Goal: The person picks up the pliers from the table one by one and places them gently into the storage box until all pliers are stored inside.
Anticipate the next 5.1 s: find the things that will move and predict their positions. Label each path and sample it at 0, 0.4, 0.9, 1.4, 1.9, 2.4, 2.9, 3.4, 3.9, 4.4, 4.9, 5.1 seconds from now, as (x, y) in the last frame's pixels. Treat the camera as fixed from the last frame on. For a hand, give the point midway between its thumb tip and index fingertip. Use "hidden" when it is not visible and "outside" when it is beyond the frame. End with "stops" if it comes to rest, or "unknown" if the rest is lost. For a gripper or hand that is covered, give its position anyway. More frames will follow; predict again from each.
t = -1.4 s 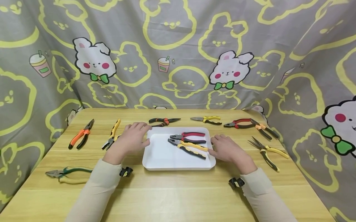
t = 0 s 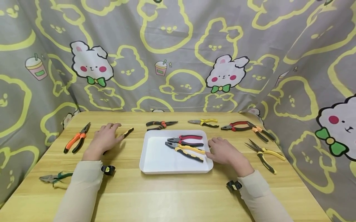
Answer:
yellow and black combination pliers: (118, 138) (118, 138) (115, 137) (115, 139) (113, 140) (114, 141) (114, 142) (113, 143) (113, 142) (114, 140) (116, 139) (118, 139)
left hand: (121, 131) (117, 134) (115, 135) (112, 139) (111, 142) (113, 141) (115, 140) (114, 141) (115, 140) (118, 136) (121, 132) (123, 133)

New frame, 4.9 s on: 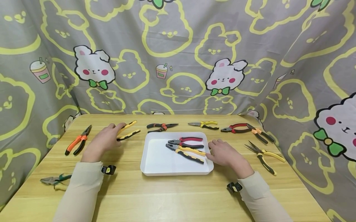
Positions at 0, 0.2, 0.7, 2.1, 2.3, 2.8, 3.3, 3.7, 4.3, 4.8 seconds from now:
yellow and black combination pliers: (123, 133) (125, 133) (132, 135) (159, 143) (164, 146) (174, 151) (181, 159) (187, 162) (183, 161) (179, 161)
left hand: (122, 134) (124, 134) (132, 136) (158, 143) (162, 145) (174, 150) (183, 160) (187, 163) (184, 162) (179, 160)

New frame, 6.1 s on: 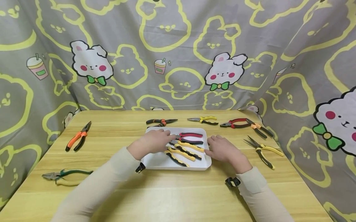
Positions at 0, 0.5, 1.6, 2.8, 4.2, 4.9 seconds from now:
green and yellow combination pliers: (63, 177) (63, 177) (63, 177) (63, 177) (68, 178) (75, 176)
left hand: (170, 144) (156, 141) (138, 142) (94, 160) (70, 178) (77, 176)

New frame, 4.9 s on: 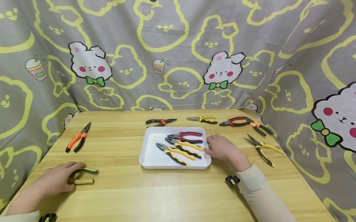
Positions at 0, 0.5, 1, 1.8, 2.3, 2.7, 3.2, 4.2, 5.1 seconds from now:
green and yellow combination pliers: (76, 176) (90, 168) (105, 161) (129, 153) (144, 150) (154, 150) (158, 152) (166, 147) (173, 135)
left hand: (78, 177) (94, 169) (107, 161) (131, 152) (143, 148) (153, 150) (157, 152) (165, 148) (173, 138)

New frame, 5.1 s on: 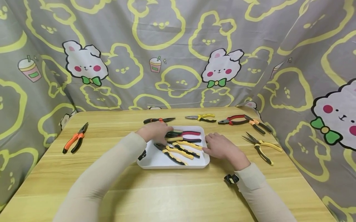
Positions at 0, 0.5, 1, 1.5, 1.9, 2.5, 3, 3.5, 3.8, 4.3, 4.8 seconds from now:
left hand: (171, 138) (175, 136) (171, 137) (164, 135) (159, 130) (146, 133) (131, 131) (116, 130) (109, 131) (93, 134) (86, 137)

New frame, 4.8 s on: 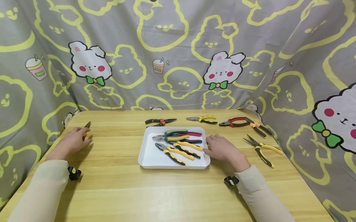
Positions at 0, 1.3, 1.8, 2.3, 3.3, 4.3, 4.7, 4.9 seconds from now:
orange and black needle-nose pliers: (84, 133) (85, 132) (87, 135) (87, 136) (97, 133) (121, 133) (129, 135) (133, 137)
left hand: (89, 136) (81, 136) (83, 141) (84, 139) (99, 136) (121, 136) (129, 138) (133, 140)

